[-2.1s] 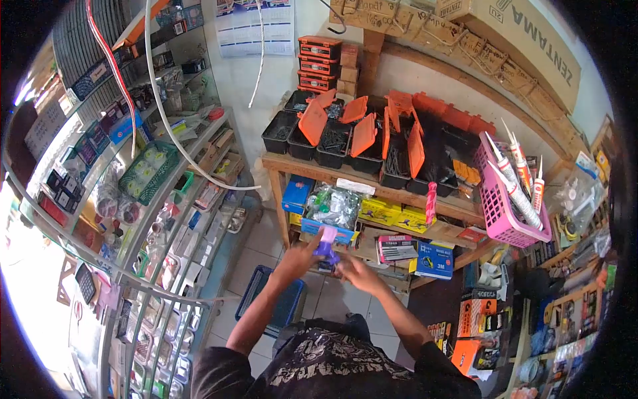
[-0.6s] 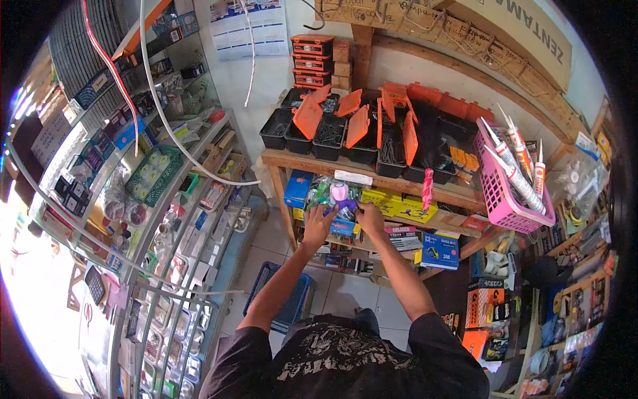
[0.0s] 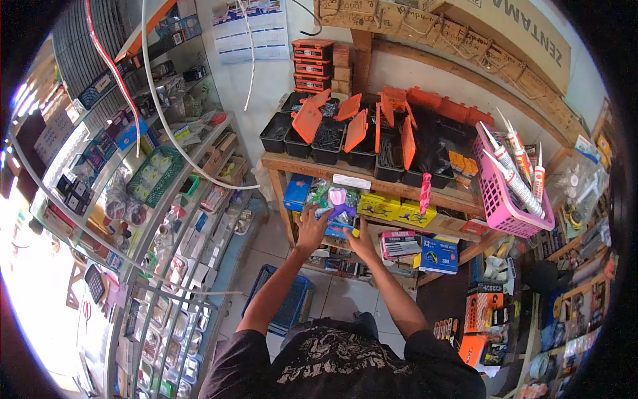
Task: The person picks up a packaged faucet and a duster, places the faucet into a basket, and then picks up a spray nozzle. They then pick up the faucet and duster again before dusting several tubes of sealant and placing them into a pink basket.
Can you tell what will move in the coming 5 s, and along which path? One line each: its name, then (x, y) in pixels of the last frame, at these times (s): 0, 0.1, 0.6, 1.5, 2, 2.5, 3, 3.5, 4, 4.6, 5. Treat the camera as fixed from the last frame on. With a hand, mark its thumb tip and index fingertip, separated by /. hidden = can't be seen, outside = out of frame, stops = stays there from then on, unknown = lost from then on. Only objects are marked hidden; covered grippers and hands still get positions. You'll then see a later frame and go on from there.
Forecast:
left hand: (327, 223)/(330, 210) (327, 223)/(330, 210) (329, 220)/(332, 206) (332, 202)/(335, 191) (334, 199)/(329, 191) (334, 200)/(328, 191) (340, 202)/(335, 191) (342, 209)/(332, 196) (346, 196)/(340, 189) (348, 209)/(339, 199) (318, 273)/(311, 264)
right hand: (344, 229)/(359, 215) (342, 231)/(358, 217) (345, 224)/(363, 206) (349, 209)/(364, 201) (349, 207)/(361, 204) (349, 204)/(357, 195) (346, 202)/(356, 190) (348, 237)/(352, 231) (347, 204)/(350, 200) (352, 229)/(352, 226) (357, 262)/(357, 262)

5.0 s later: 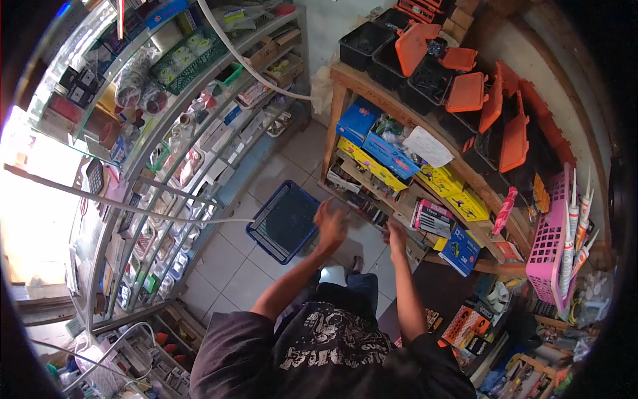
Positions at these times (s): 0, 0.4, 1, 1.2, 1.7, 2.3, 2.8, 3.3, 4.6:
dark feather duster with pink handle: (524, 170) (524, 170) (524, 170) (524, 170) (546, 215) (520, 323) (506, 357) (498, 357) (524, 285)
white silicone sealant tube: (568, 244) (568, 244) (568, 244) (568, 244) (568, 244) (568, 244) (562, 260) (558, 247) (436, 299)
left hand: (346, 220)/(343, 207) (277, 270)/(268, 269) (388, 230)/(394, 222) (503, 208)/(502, 216) (518, 289)/(515, 284) (456, 354)/(464, 343) (568, 292)/(580, 285) (561, 271)/(575, 270) (439, 301)/(456, 301)
right hand: (390, 223)/(389, 221) (368, 279)/(368, 280) (394, 308)/(390, 306) (402, 300)/(401, 297) (444, 310)/(444, 299) (486, 345)/(480, 342) (485, 361)/(478, 359) (475, 363)/(466, 363) (473, 323)/(478, 312)

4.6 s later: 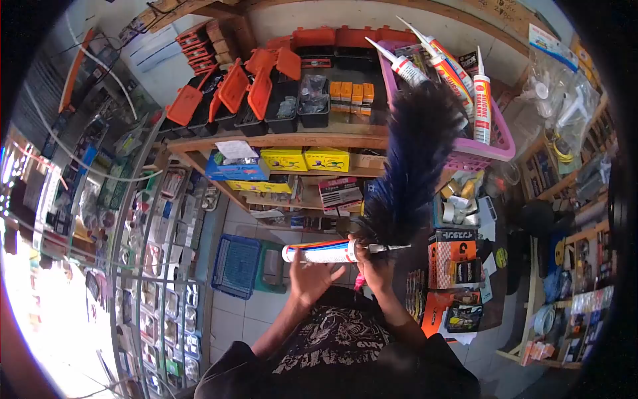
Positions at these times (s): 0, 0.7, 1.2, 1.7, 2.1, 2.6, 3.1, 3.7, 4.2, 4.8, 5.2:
dark feather duster with pink handle: (409, 175) (318, 115) (304, 197) (292, 249) (328, 187) (312, 237) (309, 273) (317, 263) (318, 252) (326, 250) (339, 239)
white silicone sealant tube: (329, 252) (299, 250) (280, 212) (296, 197) (285, 217) (296, 204) (293, 207) (292, 204) (297, 213) (298, 215) (294, 224)
left hand: (293, 248)/(325, 240) (264, 256)/(294, 260) (258, 216)/(277, 212) (263, 221)/(279, 212) (258, 210)/(276, 223) (264, 214)/(284, 221) (261, 213)/(281, 208) (268, 214)/(282, 204) (271, 216)/(293, 220) (269, 215)/(290, 207) (268, 214)/(290, 214)
right hand: (356, 251)/(361, 237) (326, 200)/(333, 194) (339, 246)/(346, 254) (338, 253)/(351, 257) (353, 241)/(368, 250) (362, 254)/(378, 263) (361, 268)/(377, 274) (366, 269)/(385, 275) (366, 277)/(381, 280) (378, 269)/(387, 271) (388, 262)/(398, 267)

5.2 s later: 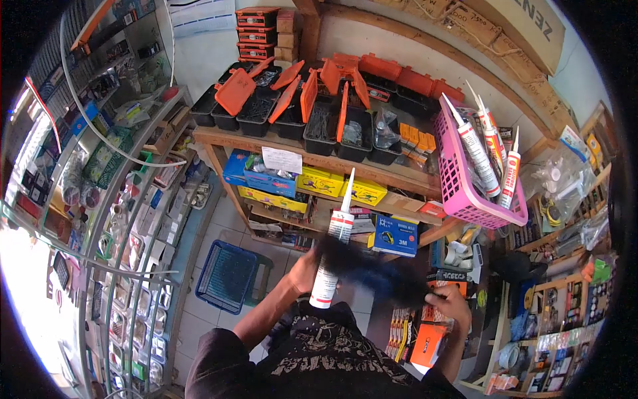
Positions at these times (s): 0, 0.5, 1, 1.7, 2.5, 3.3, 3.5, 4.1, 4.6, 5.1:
dark feather duster with pink handle: (376, 273) (378, 272) (368, 311) (370, 290) (365, 314) (369, 323) (378, 270) (361, 285) (372, 264) (377, 266)
white silicone sealant tube: (333, 252) (329, 264) (336, 255) (331, 263) (332, 262) (335, 273) (326, 283) (322, 285) (327, 291) (333, 295)
left hand: (319, 242)/(342, 245) (314, 242)/(339, 243) (325, 248)/(337, 243) (323, 244)/(343, 254) (325, 247)/(344, 256) (329, 257)/(347, 259) (320, 258)/(341, 263) (315, 261)/(338, 267) (315, 264)/(340, 269) (336, 284)/(349, 277)
right hand: (426, 298)/(430, 302) (427, 298)/(430, 303) (422, 316)/(429, 317) (422, 303)/(426, 306) (420, 305)/(425, 308) (427, 312)/(435, 316) (425, 306)/(431, 311) (417, 306)/(426, 308) (419, 297)/(426, 301) (428, 282)/(436, 293)

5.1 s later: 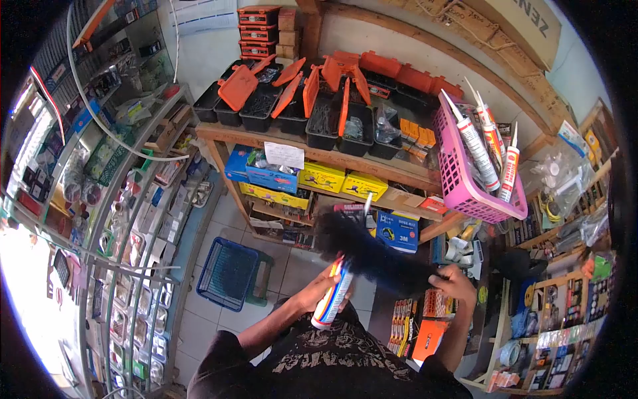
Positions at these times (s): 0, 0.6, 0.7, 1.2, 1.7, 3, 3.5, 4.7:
dark feather duster with pink handle: (379, 259) (382, 229) (373, 229) (381, 218) (375, 222) (373, 216) (378, 221) (484, 165)
white silicone sealant tube: (336, 287) (337, 286) (333, 285) (327, 283) (328, 284) (315, 288) (307, 289) (373, 192)
left hand: (339, 276)/(351, 269) (329, 279)/(344, 273) (325, 283)/(341, 278) (324, 276)/(337, 271) (339, 290)/(340, 274) (307, 270)/(327, 263) (294, 259)/(322, 270) (374, 222)/(359, 175)
right hand: (430, 275)/(438, 285) (433, 265)/(439, 270) (428, 273)/(433, 275) (430, 268)/(435, 273) (432, 261)/(436, 267) (429, 257)/(435, 259) (432, 253)/(446, 261) (399, 230)/(403, 179)

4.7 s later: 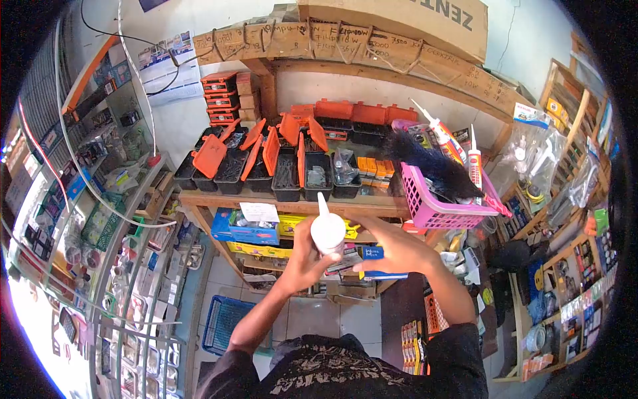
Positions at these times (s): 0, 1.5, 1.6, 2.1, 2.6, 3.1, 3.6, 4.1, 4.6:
dark feather duster with pink handle: (443, 172) (443, 172) (443, 172) (443, 172) (443, 172) (443, 172) (443, 172) (454, 177) (351, 262)
white silicone sealant tube: (328, 231) (328, 112) (328, 111) (332, 105) (333, 117) stops
white silicone sealant tube with colored stripes: (452, 142) (452, 142) (452, 142) (452, 142) (446, 138) (442, 137) (412, 156) (336, 280) (333, 320)
left hand: (337, 257)/(316, 219) (334, 112)/(321, 101) (335, 111)/(321, 101) (369, 106)/(334, 96) (452, 139)/(445, 126) (452, 151)/(446, 139) (419, 153)/(404, 135) (309, 238)/(334, 243) (320, 281)/(343, 292)
right hand: (359, 259)/(353, 214) (323, 127)/(336, 118) (323, 125)/(337, 120) (389, 115)/(393, 110) (447, 153)/(453, 141) (453, 151)/(455, 132) (473, 167)/(477, 140) (501, 203)/(500, 199) (415, 279)/(422, 280)

